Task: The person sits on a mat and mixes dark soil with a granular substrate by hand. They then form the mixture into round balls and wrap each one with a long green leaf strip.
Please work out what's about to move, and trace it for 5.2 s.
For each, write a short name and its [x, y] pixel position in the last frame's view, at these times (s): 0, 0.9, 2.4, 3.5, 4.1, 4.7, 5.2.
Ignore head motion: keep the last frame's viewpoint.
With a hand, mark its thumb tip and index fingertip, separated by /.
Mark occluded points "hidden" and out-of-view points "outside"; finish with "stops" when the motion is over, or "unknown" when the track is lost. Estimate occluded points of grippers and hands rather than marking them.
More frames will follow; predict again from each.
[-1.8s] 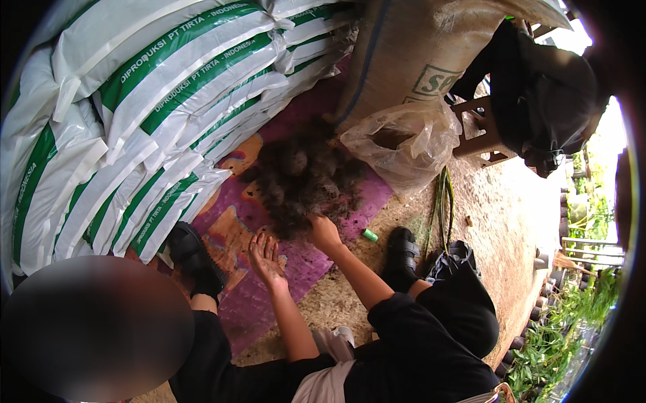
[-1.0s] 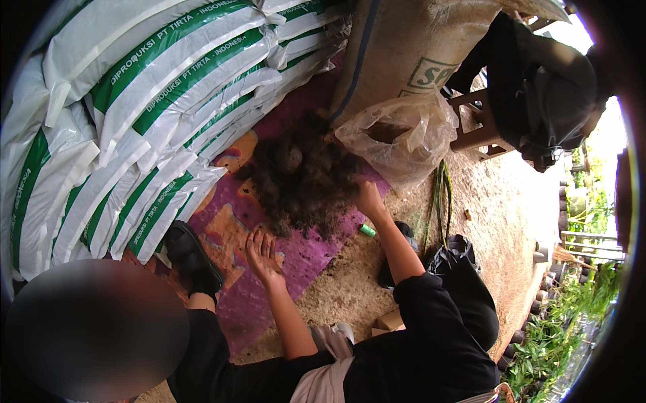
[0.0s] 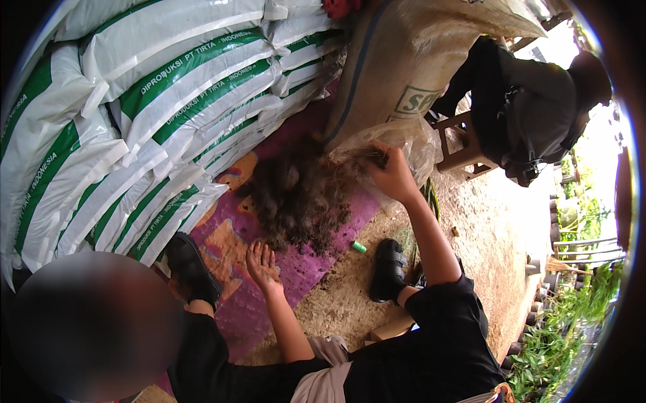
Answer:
translucent plastic bag: [404, 146] [404, 146] [404, 146] [392, 156] [424, 156] [393, 160] [393, 160]
tuft of brown coconut fiber: [358, 166] [321, 234] [373, 151] hidden hidden hidden hidden
left hand: [246, 252]/[252, 242] [313, 250]/[308, 236] [285, 238]/[265, 233] [279, 240]/[266, 235] [269, 244]/[257, 240] [254, 246]/[246, 242] [254, 249]/[247, 246]
right hand: [365, 162]/[366, 148] [329, 236]/[316, 221] [382, 147]/[377, 141] [376, 178]/[366, 156] [412, 182]/[409, 156] [342, 222]/[343, 213] [319, 208]/[322, 190]

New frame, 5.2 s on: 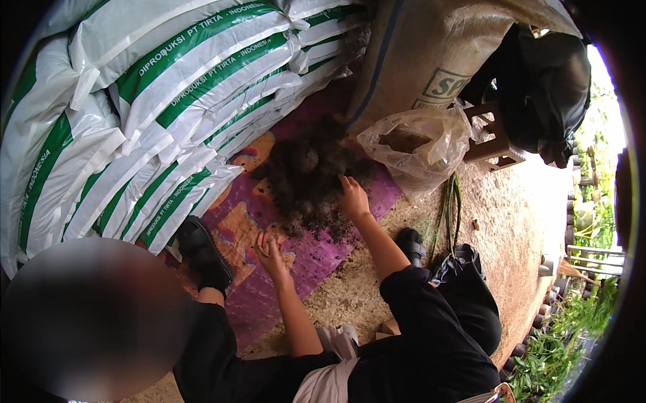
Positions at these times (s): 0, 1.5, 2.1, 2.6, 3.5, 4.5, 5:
small soil ball: hidden hidden [341, 204] [349, 227] [349, 227] [333, 216] [323, 191]
right hand: [337, 193]/[341, 174] [326, 202]/[326, 180] [323, 218]/[326, 196] [307, 215]/[310, 190] [359, 212]/[366, 198] [327, 218]/[335, 206] [329, 206]/[324, 183]

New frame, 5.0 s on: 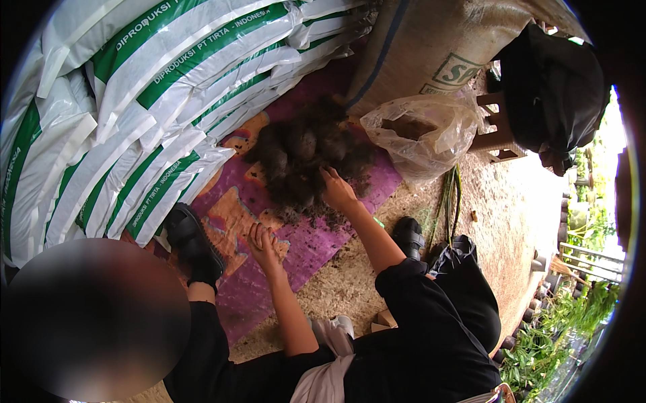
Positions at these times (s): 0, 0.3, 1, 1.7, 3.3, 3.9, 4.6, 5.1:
clump of soil and fiber: [308, 189] [318, 186] [363, 211] [394, 286] [364, 323] [324, 271] [246, 258] [279, 264]
left hand: [262, 228]/[255, 223] [262, 228]/[256, 223] [324, 207]/[313, 190] [343, 245]/[334, 216] [306, 267]/[333, 238] [291, 243]/[301, 215] [215, 251]/[223, 221] [238, 253]/[241, 220]
right hand: [327, 191]/[322, 167] [330, 194]/[324, 173] [372, 198]/[375, 187] [403, 234]/[385, 208] [356, 305]/[366, 292] [385, 278]/[389, 274] [471, 216]/[472, 210] [392, 167]/[403, 152]

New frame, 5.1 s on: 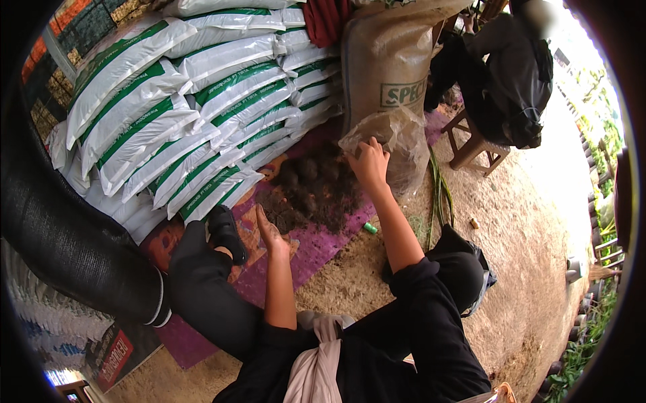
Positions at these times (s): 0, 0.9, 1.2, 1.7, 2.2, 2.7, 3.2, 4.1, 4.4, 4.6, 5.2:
clump of soil and fiber: [280, 214] [290, 211] [298, 215] [300, 216] [302, 219] [312, 222] [312, 217] [321, 221] [328, 228] [330, 229] [319, 219]
left hand: [256, 207]/[262, 199] [263, 202]/[283, 192] [270, 201]/[290, 194] [274, 197]/[294, 188] [286, 199]/[303, 196] [297, 201]/[314, 199] [289, 202]/[311, 195] [302, 204]/[318, 198] [312, 206]/[325, 203] [313, 208]/[325, 205] [290, 208]/[310, 197]
right hand: [351, 156]/[356, 147] [316, 185]/[317, 166] [300, 202]/[294, 188] [298, 208]/[294, 195] [316, 205]/[315, 191] [321, 209]/[323, 195] [315, 218]/[323, 206] [326, 217]/[343, 193] [327, 209]/[344, 187] [327, 208]/[344, 188] [310, 225]/[326, 199]

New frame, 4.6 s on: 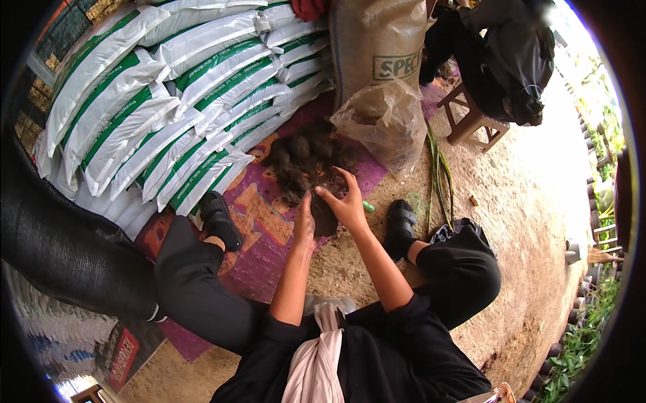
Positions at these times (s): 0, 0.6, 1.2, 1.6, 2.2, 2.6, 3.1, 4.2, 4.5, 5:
clump of soil and fiber: [323, 212] [311, 202] [300, 192] [280, 198] [299, 200] [296, 199] [305, 202] [281, 209] [256, 221] [272, 196]
low gray stool: [329, 303] [329, 303] [329, 303] [329, 303] [329, 303] [329, 303] [329, 303] [320, 301] [314, 301] [314, 303]
left hand: [303, 191]/[317, 186] [279, 193]/[300, 179] [269, 187]/[285, 171] [251, 184]/[264, 165] [273, 186]/[286, 171] [266, 187]/[285, 171] [279, 188]/[293, 179] [257, 196]/[265, 186] [230, 208]/[240, 193] [249, 184]/[259, 174]
right hand: [318, 190]/[336, 168] [302, 209]/[317, 181] [306, 216]/[313, 183] [300, 226]/[304, 190] [304, 226]/[311, 175] [300, 215]/[314, 174] [298, 213]/[317, 178] [316, 292]/[324, 291] [313, 300]/[322, 295] [313, 304]/[323, 302]

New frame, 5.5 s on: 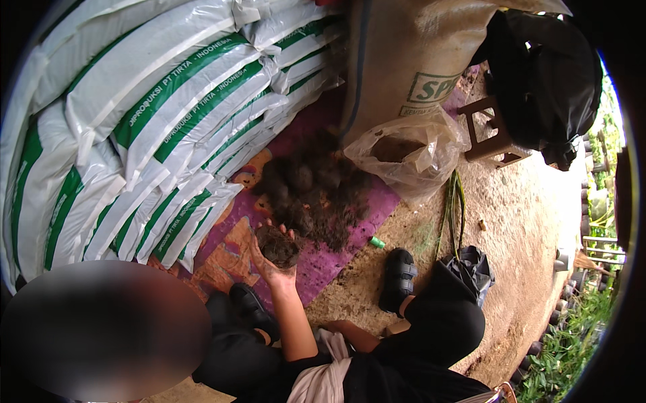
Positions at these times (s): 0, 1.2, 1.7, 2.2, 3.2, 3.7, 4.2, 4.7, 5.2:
clump of soil and fiber: [277, 246] [276, 267] [312, 284] [327, 279] [332, 287] [323, 281] [322, 281] [314, 281] [311, 280]
low gray stool: [323, 332] [342, 338] stops
left hand: [249, 240]/[256, 227] [240, 261]/[259, 242] [276, 278]/[297, 257] [293, 271]/[310, 254] [306, 280]/[307, 246] [287, 268]/[306, 251] [281, 268]/[303, 247] [281, 267]/[296, 242] [276, 266]/[295, 247]
right hand: [313, 336]/[321, 330] [307, 291]/[316, 285] [307, 307]/[315, 256] [326, 292]/[338, 245] [333, 313]/[348, 259] [322, 309]/[338, 254] [325, 303]/[340, 257] [324, 308]/[329, 278] [319, 311]/[321, 282]

